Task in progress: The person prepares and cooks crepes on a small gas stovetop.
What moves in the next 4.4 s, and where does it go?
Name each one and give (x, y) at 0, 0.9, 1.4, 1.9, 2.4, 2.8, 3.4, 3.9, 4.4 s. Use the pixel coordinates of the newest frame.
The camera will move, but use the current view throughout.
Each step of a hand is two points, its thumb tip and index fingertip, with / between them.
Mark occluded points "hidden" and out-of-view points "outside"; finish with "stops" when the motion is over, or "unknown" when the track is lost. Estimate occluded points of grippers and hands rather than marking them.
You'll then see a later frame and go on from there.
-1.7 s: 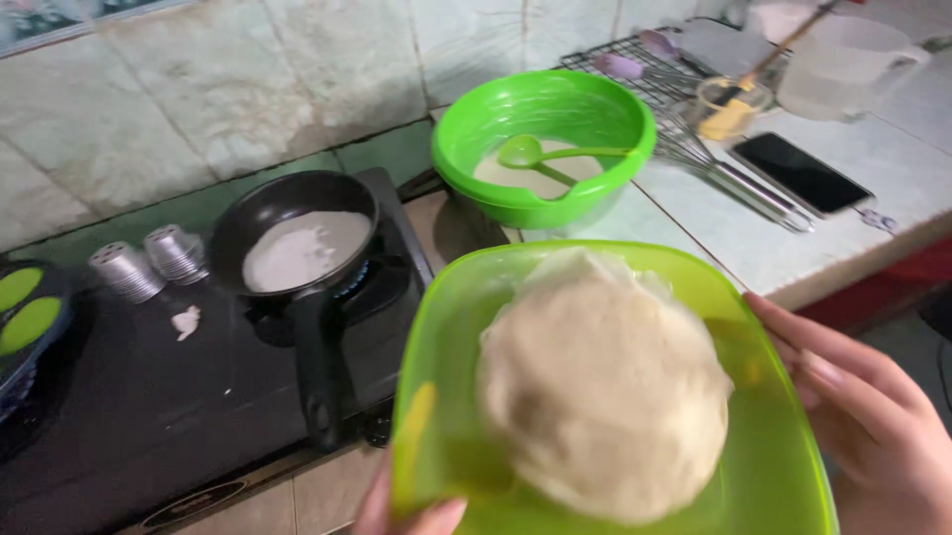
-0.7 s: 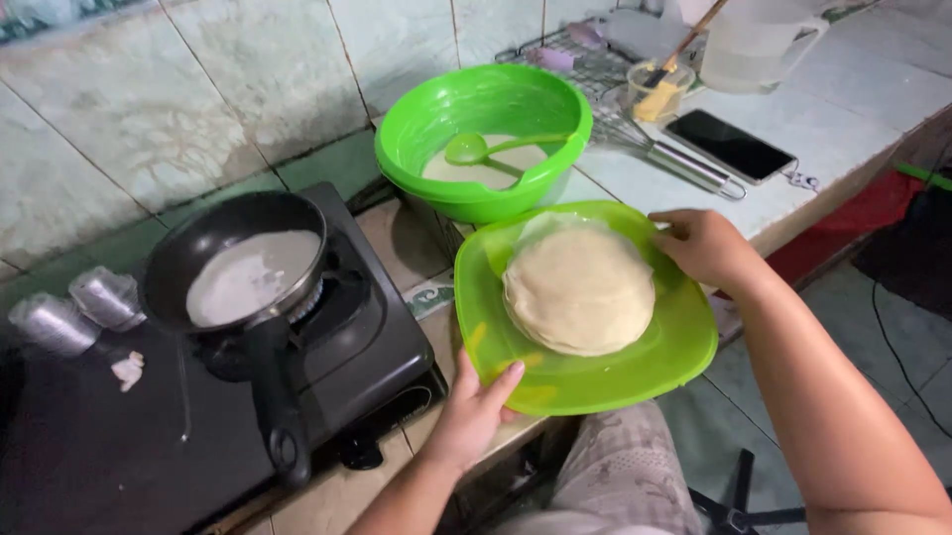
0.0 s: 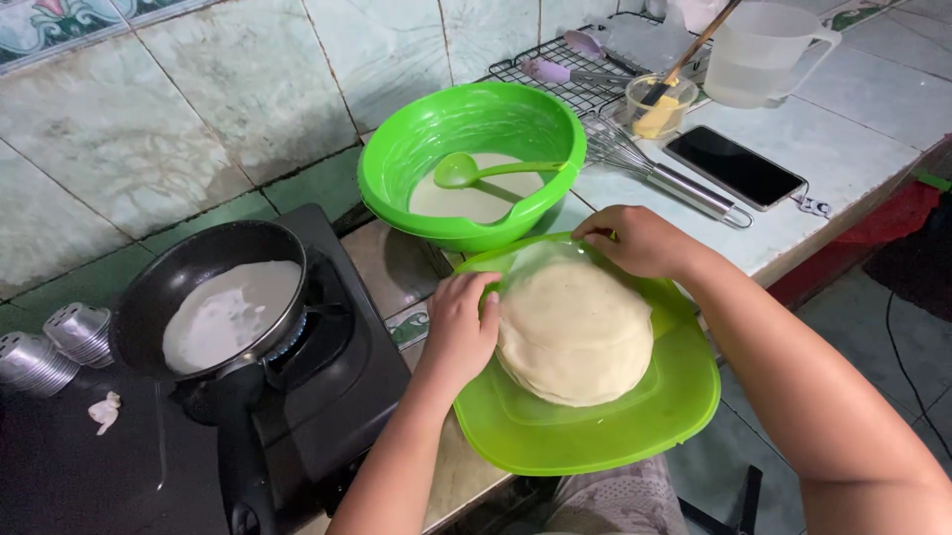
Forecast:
thin cooked crepe: (570, 315) (570, 315) (573, 298) (574, 299) (575, 292) (576, 284) (568, 285) (566, 280) (574, 246)
left hand: (492, 296)/(492, 273) (499, 263)/(509, 246) (548, 353)/(557, 323) (554, 332)/(559, 314) (572, 340)/(575, 300) (565, 293)/(565, 284) (532, 302)/(530, 291) (514, 305)/(512, 284) (514, 238)/(512, 230)
right hand: (589, 242)/(577, 236) (609, 236)/(597, 227) (611, 352)/(591, 321) (598, 343)/(591, 319) (600, 322)/(590, 303) (599, 329)/(592, 281) (605, 333)/(596, 301) (606, 303)/(604, 289) (608, 212)/(602, 203)

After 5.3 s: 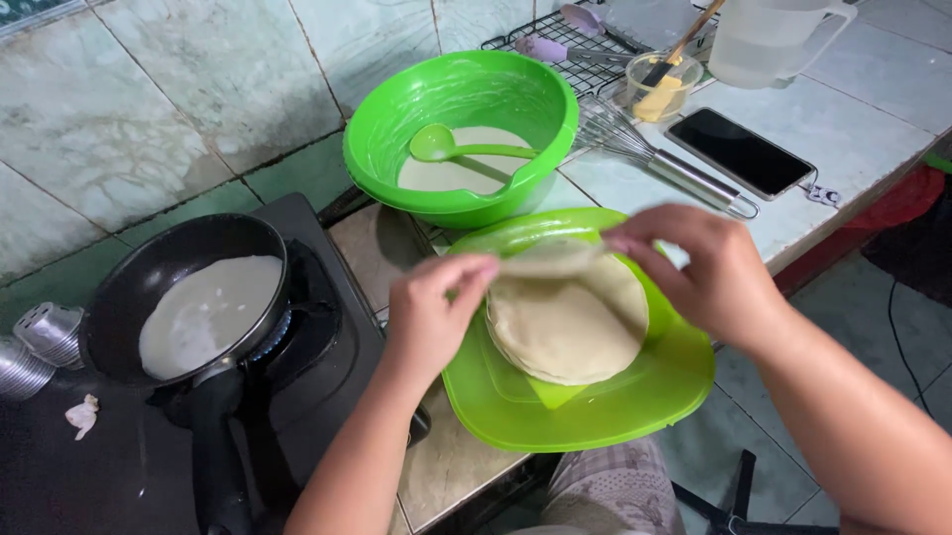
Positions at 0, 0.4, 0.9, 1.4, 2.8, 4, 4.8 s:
thin cooked crepe: (553, 265) (566, 312) (572, 312) (573, 309) (572, 302) (570, 301) (566, 310)
left hand: (485, 267)/(484, 255) (511, 370)/(509, 340) (524, 258)/(524, 245) (560, 245)/(563, 227) (540, 243)/(539, 240) (555, 227)/(551, 222) (527, 252)/(519, 248)
right hand: (622, 247)/(615, 236) (652, 351)/(633, 331) (638, 277)/(645, 274) (635, 277)/(639, 272) (623, 261)/(614, 268) (625, 253)/(618, 265) (619, 266)/(615, 261)

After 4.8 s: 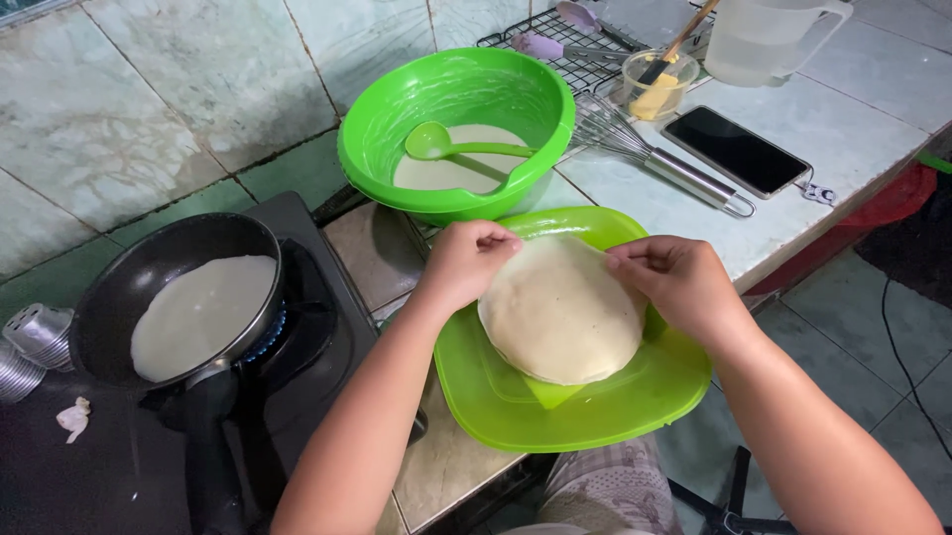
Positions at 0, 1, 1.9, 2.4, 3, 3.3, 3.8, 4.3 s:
square lime-green plate with crepe stack: (571, 330) (571, 330) (571, 330) (570, 326) (578, 349) (457, 415) outside outside
thin cooked crepe: (561, 309) (567, 291) (566, 308) outside stops
left hand: (522, 252)/(515, 247) (503, 236)/(510, 231) (519, 249)/(511, 240) (459, 311)/(448, 291) (440, 415)/(429, 351) outside/(216, 499) outside outside
right hand: (614, 265)/(610, 260) (636, 250)/(628, 251) (628, 275)/(628, 254) (681, 286)/(693, 267) (709, 308)/(708, 296) (651, 312)/(610, 287) (307, 224)/(325, 242) (302, 260)/(311, 263)

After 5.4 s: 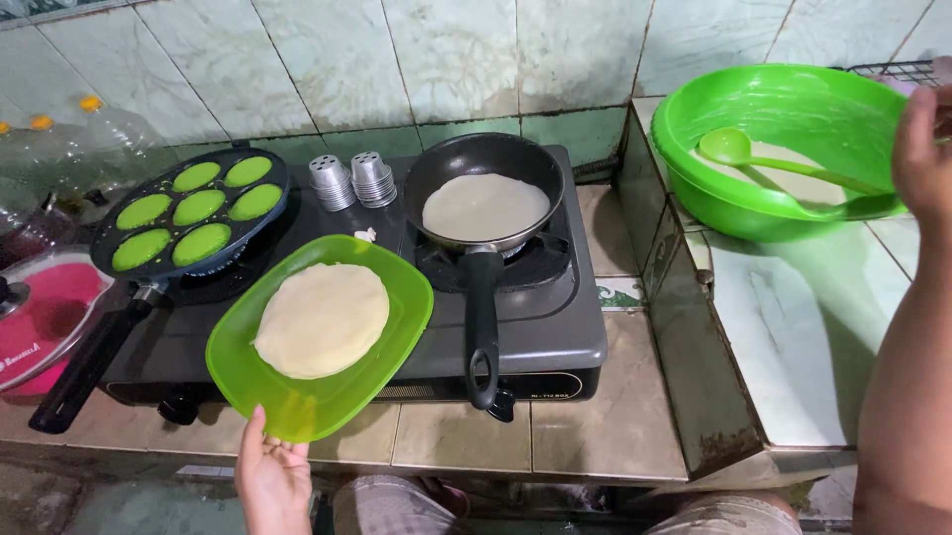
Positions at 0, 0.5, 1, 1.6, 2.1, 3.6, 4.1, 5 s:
square lime-green plate with crepe stack: (320, 336) (469, 232) stops
large green mixing bowl: (788, 150) (788, 150) (800, 157) (794, 149) (815, 146) (825, 169) (832, 170) (839, 167)
green plastic ladle: (766, 160) (766, 160) (766, 160) (766, 160) (814, 148) (842, 170) (828, 168) (926, 200)
left hand: (257, 414)/(270, 399) (456, 489)/(458, 489) (747, 376)/(759, 365) (752, 177)/(743, 169) (752, 181)/(726, 158) (720, 178)/(713, 159) (720, 181)/(714, 162) (724, 191)/(721, 166)
right hand: (918, 119)/(904, 129) (878, 149)/(897, 134) (858, 184)/(870, 152) (846, 192)/(876, 157) (885, 158)/(894, 137) outside outside/(951, 103) outside

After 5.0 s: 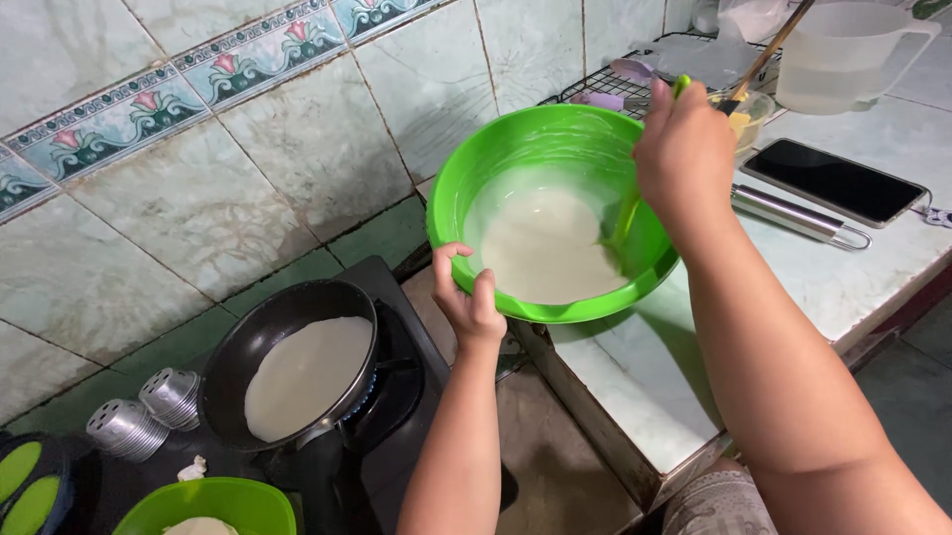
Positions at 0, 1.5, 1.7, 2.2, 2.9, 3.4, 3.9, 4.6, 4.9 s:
green plastic ladle: (631, 205) (520, 192) (528, 219) (584, 189) (516, 221) (574, 179) (508, 203) (518, 206) (506, 211)
right hand: (646, 89)/(658, 115) (535, 184)/(529, 183) (545, 178)/(538, 196) (556, 144)/(582, 133) (530, 204)/(524, 201) (560, 148)/(576, 138) (521, 202)/(514, 192) (533, 202)/(525, 185) (514, 243)/(499, 233)

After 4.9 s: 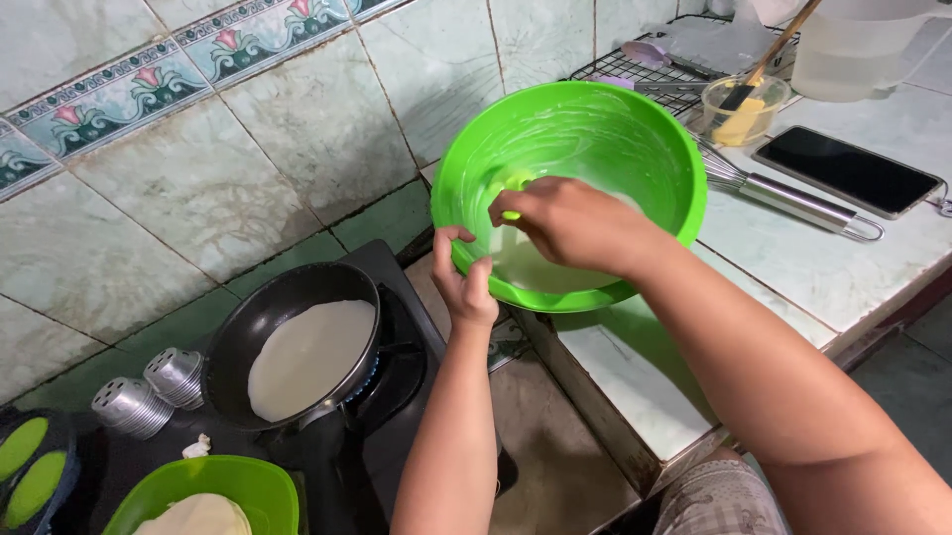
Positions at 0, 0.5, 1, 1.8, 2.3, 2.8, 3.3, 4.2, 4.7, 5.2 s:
green plastic ladle: (510, 193) (528, 201) (548, 160) (584, 159) (517, 200) (584, 161) (525, 216) (533, 217) (550, 163) (598, 178)
right hand: (518, 225)/(503, 215) (558, 174)/(560, 180) (567, 169)/(566, 163) (568, 136)/(580, 131) (523, 193)/(520, 186) (571, 145)/(577, 141) (527, 197)/(530, 195) (550, 201)/(549, 202) (566, 170)/(569, 169) (612, 109)/(620, 124)

